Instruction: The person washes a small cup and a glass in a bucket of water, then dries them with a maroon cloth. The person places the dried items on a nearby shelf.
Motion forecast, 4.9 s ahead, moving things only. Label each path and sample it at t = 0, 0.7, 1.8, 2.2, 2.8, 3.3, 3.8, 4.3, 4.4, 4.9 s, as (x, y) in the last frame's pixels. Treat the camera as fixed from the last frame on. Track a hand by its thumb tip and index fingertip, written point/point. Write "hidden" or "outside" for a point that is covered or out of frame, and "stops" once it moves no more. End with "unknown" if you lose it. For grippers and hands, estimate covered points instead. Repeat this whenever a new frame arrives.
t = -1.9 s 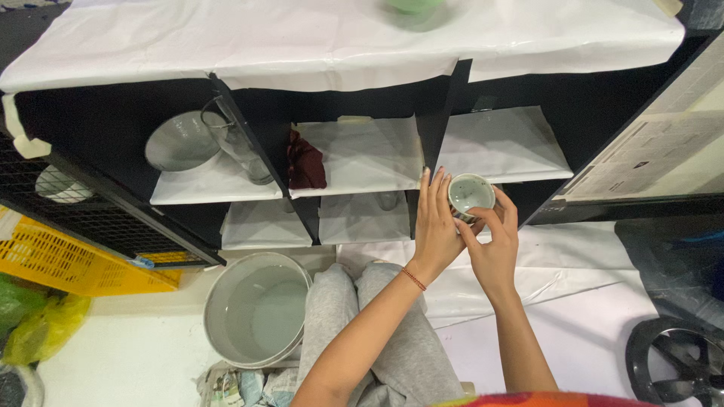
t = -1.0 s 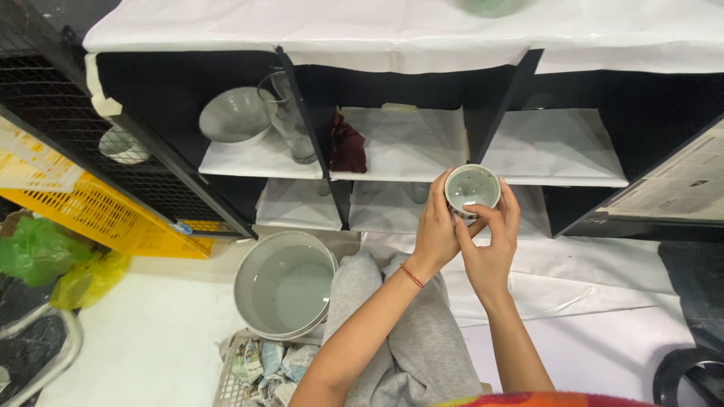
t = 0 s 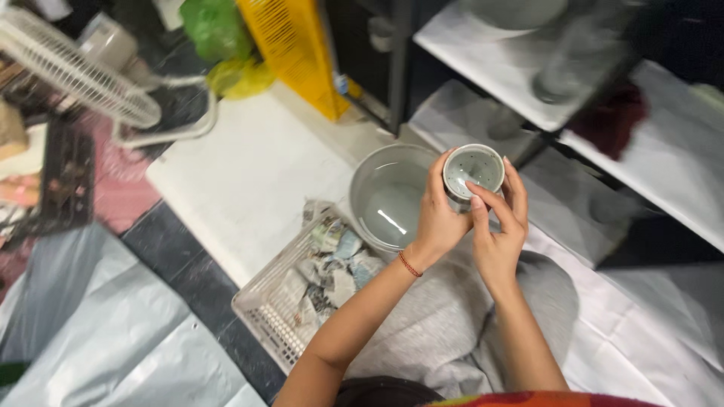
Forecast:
small striped ceramic cup: (473, 175) (389, 188) (392, 219) (394, 215) (392, 215) (394, 215) (388, 219) (394, 222) stops
left hand: (491, 202)/(451, 150) (390, 198)/(376, 171) (390, 228)/(390, 229) (394, 216)/(390, 216) (392, 205)/(389, 203) (392, 209)/(386, 207) (388, 213)/(383, 210) (390, 218)/(387, 216) stops
right hand: (474, 198)/(470, 184) (401, 191)/(396, 182) (401, 217)/(403, 213) (401, 221)/(402, 215) (404, 220)/(397, 207) (393, 231)/(390, 218) (393, 234)/(388, 228) (401, 214)/(406, 216) (403, 219)/(402, 213) (400, 218)/(400, 213)

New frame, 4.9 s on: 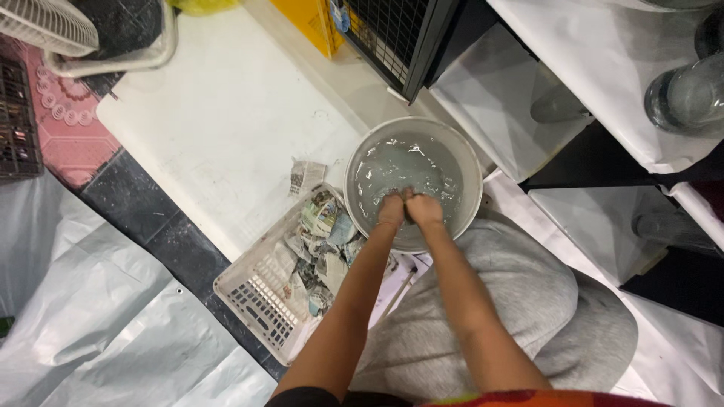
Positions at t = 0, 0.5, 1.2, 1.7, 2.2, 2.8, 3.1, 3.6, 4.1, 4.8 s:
small striped ceramic cup: (406, 199) hidden hidden (423, 194) (414, 186) (465, 212) (475, 228) (455, 278) (444, 319) (412, 323)
maroon cloth: (713, 197) (713, 197) (713, 197) (713, 197) (713, 197) outside outside (585, 319) (581, 366) (444, 304)
left hand: (404, 203)/(400, 198) (409, 190)/(410, 193) (405, 183)/(406, 191) (427, 204)/(429, 178) (424, 190)/(403, 168) (446, 196)/(470, 195) (451, 208)/(481, 210) (428, 254)/(468, 270) (414, 296)/(455, 310) (401, 311)/(417, 296)
right hand: (412, 199)/(413, 192) (404, 211)/(393, 179) (402, 195)/(403, 197) (433, 175)/(420, 176) (437, 197)/(447, 180) (702, 218)/outside outside outside outside (412, 375)/(417, 356)

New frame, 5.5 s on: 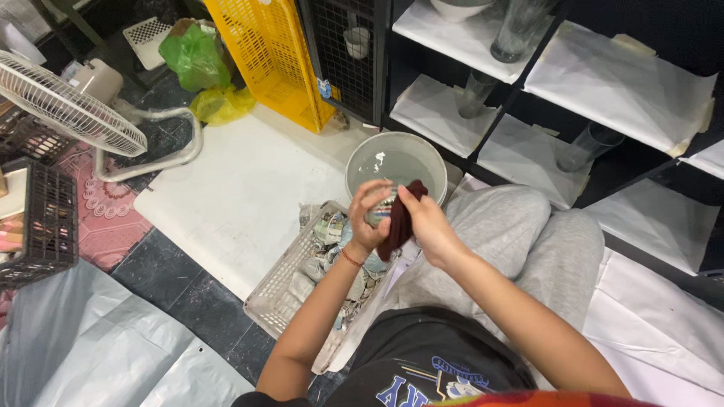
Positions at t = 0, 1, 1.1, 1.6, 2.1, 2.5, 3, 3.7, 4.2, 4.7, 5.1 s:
small striped ceramic cup: (382, 207) (388, 202) (384, 201) (394, 207) (389, 190) hidden hidden hidden hidden hidden hidden
maroon cloth: (400, 219) (430, 182) (434, 179) (453, 125) (429, 147) (407, 199) (426, 211) (453, 186) (467, 188) (461, 197) (446, 217)
left hand: (389, 213)/(387, 189) (361, 175)/(392, 170) (359, 174)/(391, 170) (369, 181)/(404, 182) (404, 190)/(392, 161) (412, 180)/(426, 167) (415, 186)/(452, 178) (427, 175)/(445, 170) (447, 175)/(441, 159) (435, 178)/(457, 169) (439, 180)/(470, 184)
right hand: (405, 188)/(393, 202) (482, 175)/(430, 174) (475, 177)/(436, 181) (454, 152)/(455, 139) (438, 193)/(423, 149) (440, 231)/(416, 199) (420, 224)/(471, 175) (444, 182)/(468, 163) (467, 188)/(485, 172) (442, 207)/(460, 186) (439, 245)/(435, 220)

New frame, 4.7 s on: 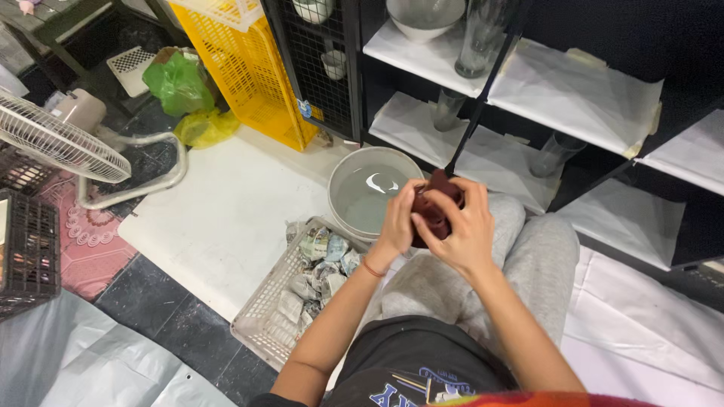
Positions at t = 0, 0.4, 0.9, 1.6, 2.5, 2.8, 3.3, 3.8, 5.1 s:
maroon cloth: (434, 207) (421, 226) (431, 208) (452, 198) (424, 211) (424, 213) (401, 217) (410, 211) (438, 207)
left hand: (407, 190)/(428, 180) (412, 191)/(441, 194) (391, 194)/(418, 180) (414, 205)/(414, 205) (437, 239)/(418, 174) (404, 229)/(405, 187) (364, 211)/(410, 194) (378, 193)/(397, 188) (400, 228)/(396, 198)
right hand: (413, 216)/(427, 195) (413, 253)/(405, 228) (427, 222)/(444, 193) (469, 177)/(484, 166) (441, 198)/(426, 177) (485, 184)/(454, 159) (460, 200)/(463, 177) (391, 225)/(426, 187) (474, 198)/(456, 197)

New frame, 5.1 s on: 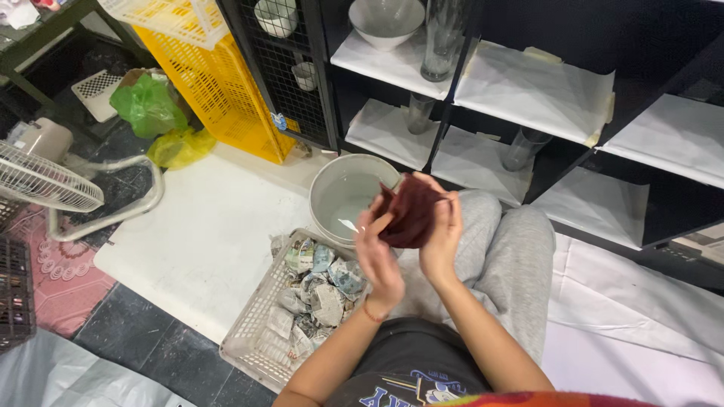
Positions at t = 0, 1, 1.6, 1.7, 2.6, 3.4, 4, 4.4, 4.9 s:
small striped ceramic cup: hidden (371, 230) hidden hidden (415, 219) (465, 205) (477, 199) (496, 197) (581, 210)
maroon cloth: (409, 211) (445, 222) (376, 246) (372, 238) (431, 232) (462, 234) (505, 193) (489, 218) (637, 259)
left hand: (374, 236)/(367, 206) (332, 214)/(379, 207) (375, 220)/(384, 222) (382, 225)/(384, 219) (416, 201)/(421, 199) (470, 204)/(467, 190) (484, 185)/(485, 196) (495, 188)/(499, 193) (558, 196)/(570, 194)
right hand: (443, 199)/(426, 200) (494, 182)/(480, 192) (387, 278)/(399, 263) (380, 272)/(397, 251) (453, 251)/(439, 231) (461, 227)/(453, 224) (483, 232)/(473, 223) (498, 205)/(488, 208) (698, 272)/(672, 249)

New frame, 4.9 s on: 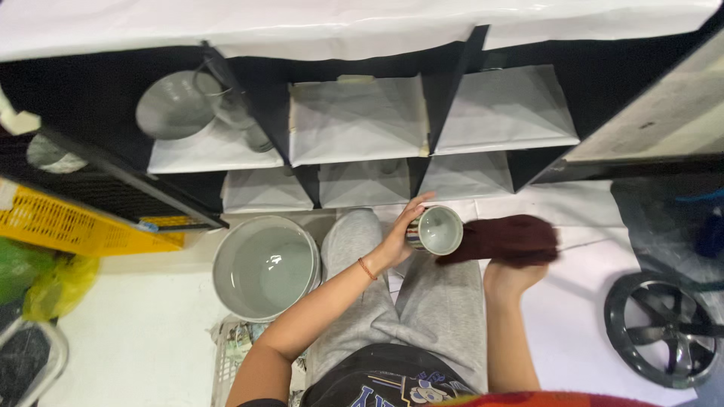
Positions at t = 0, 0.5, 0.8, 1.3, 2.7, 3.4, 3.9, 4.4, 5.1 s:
small striped ceramic cup: (436, 230) (477, 236) (495, 221) (484, 213) (458, 114) (448, 87) hidden hidden hidden
maroon cloth: (506, 241) (501, 230) (523, 237) (510, 228) (477, 162) (409, 202) (239, 268) (207, 334) (257, 293)
left hand: (420, 209)/(433, 196) (480, 238)/(462, 179) (479, 241)/(480, 198) (472, 232)/(484, 206) (458, 116)/(451, 134) (399, 210)/(392, 172) (250, 308)/(239, 288) (171, 337)/(170, 325) (249, 309)/(243, 294)
right hand: (553, 235)/(527, 220) (483, 236)/(504, 215) (504, 239)/(531, 229) (493, 237)/(502, 223) (465, 141)/(480, 113) (422, 180)/(403, 169) (217, 235)/(216, 229) (203, 316)/(187, 291) (263, 277)/(258, 266)

